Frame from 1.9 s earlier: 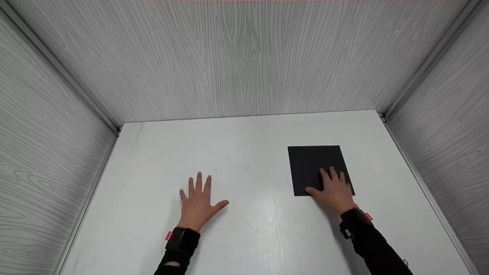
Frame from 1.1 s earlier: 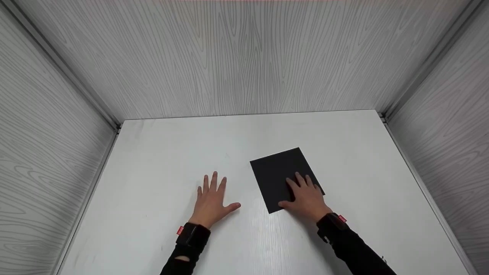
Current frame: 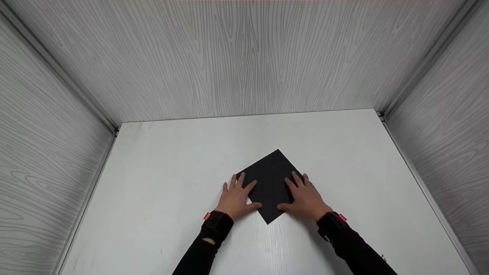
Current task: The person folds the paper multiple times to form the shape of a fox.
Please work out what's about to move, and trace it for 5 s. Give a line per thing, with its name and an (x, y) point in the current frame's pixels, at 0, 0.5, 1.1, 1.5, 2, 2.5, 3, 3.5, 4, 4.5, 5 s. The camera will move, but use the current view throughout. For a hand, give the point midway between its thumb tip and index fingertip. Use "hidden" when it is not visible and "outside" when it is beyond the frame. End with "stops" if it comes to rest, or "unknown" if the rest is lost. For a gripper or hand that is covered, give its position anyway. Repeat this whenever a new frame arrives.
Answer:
black origami paper sheet: (273, 184) (267, 186) (263, 189) (263, 189) (263, 189) (263, 189) (262, 189) (261, 188) (260, 191) (262, 194) (261, 196)
left hand: (255, 189) (249, 195) stops
right hand: (280, 188) (274, 191) (271, 193) (271, 190) (261, 169) (257, 159) (257, 159) (254, 154) (256, 157) (259, 172) (260, 183)

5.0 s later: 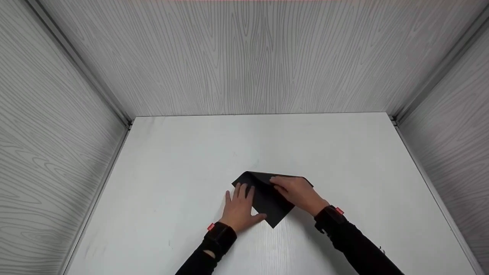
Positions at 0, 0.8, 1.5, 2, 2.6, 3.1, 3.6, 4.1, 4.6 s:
right hand: (269, 181) (272, 191) (271, 197) (272, 199) (274, 202) (267, 197) stops

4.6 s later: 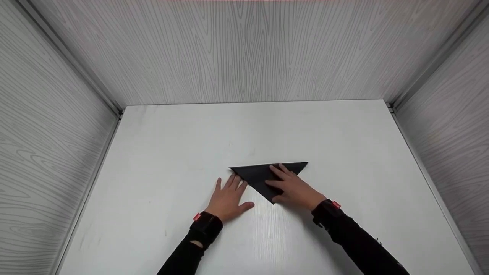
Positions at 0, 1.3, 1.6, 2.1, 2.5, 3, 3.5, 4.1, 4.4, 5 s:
left hand: (247, 188) (239, 181) (252, 179) (257, 177) (258, 177) (258, 178) (257, 178) (233, 177) (233, 176) (254, 174)

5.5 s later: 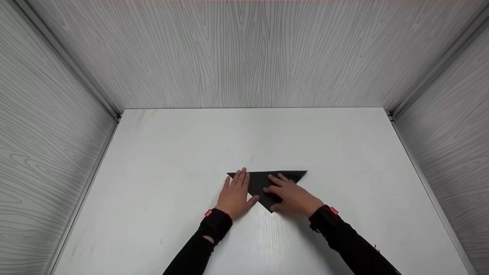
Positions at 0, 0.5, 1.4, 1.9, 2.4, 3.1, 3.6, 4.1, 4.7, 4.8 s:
right hand: (265, 195) (259, 173) (257, 168) (259, 169) (261, 168) (281, 168) (295, 168) (305, 170) (311, 168) (310, 165)

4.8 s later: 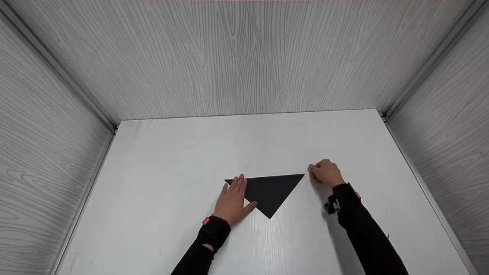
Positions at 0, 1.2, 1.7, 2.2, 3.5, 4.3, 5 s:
left hand: (247, 187) (267, 183) (268, 183) (253, 184) (228, 184) (258, 191) (258, 191)
right hand: (307, 168) (277, 176) (277, 175) (277, 176) (277, 176) (277, 175) (274, 171)

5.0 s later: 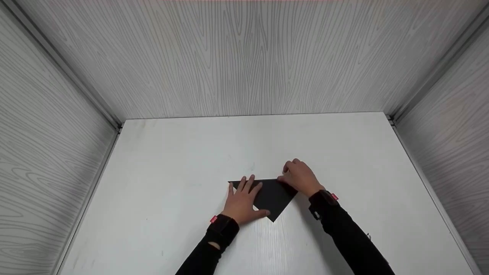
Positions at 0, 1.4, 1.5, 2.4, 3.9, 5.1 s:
black origami paper sheet: (270, 194) (275, 189) (274, 189) (272, 186) (272, 186) (262, 188)
left hand: (262, 194) (260, 172) (258, 171) (261, 174) (260, 176) (248, 175)
right hand: (278, 173) (288, 172) (287, 172) (281, 173) (279, 175) (297, 175)

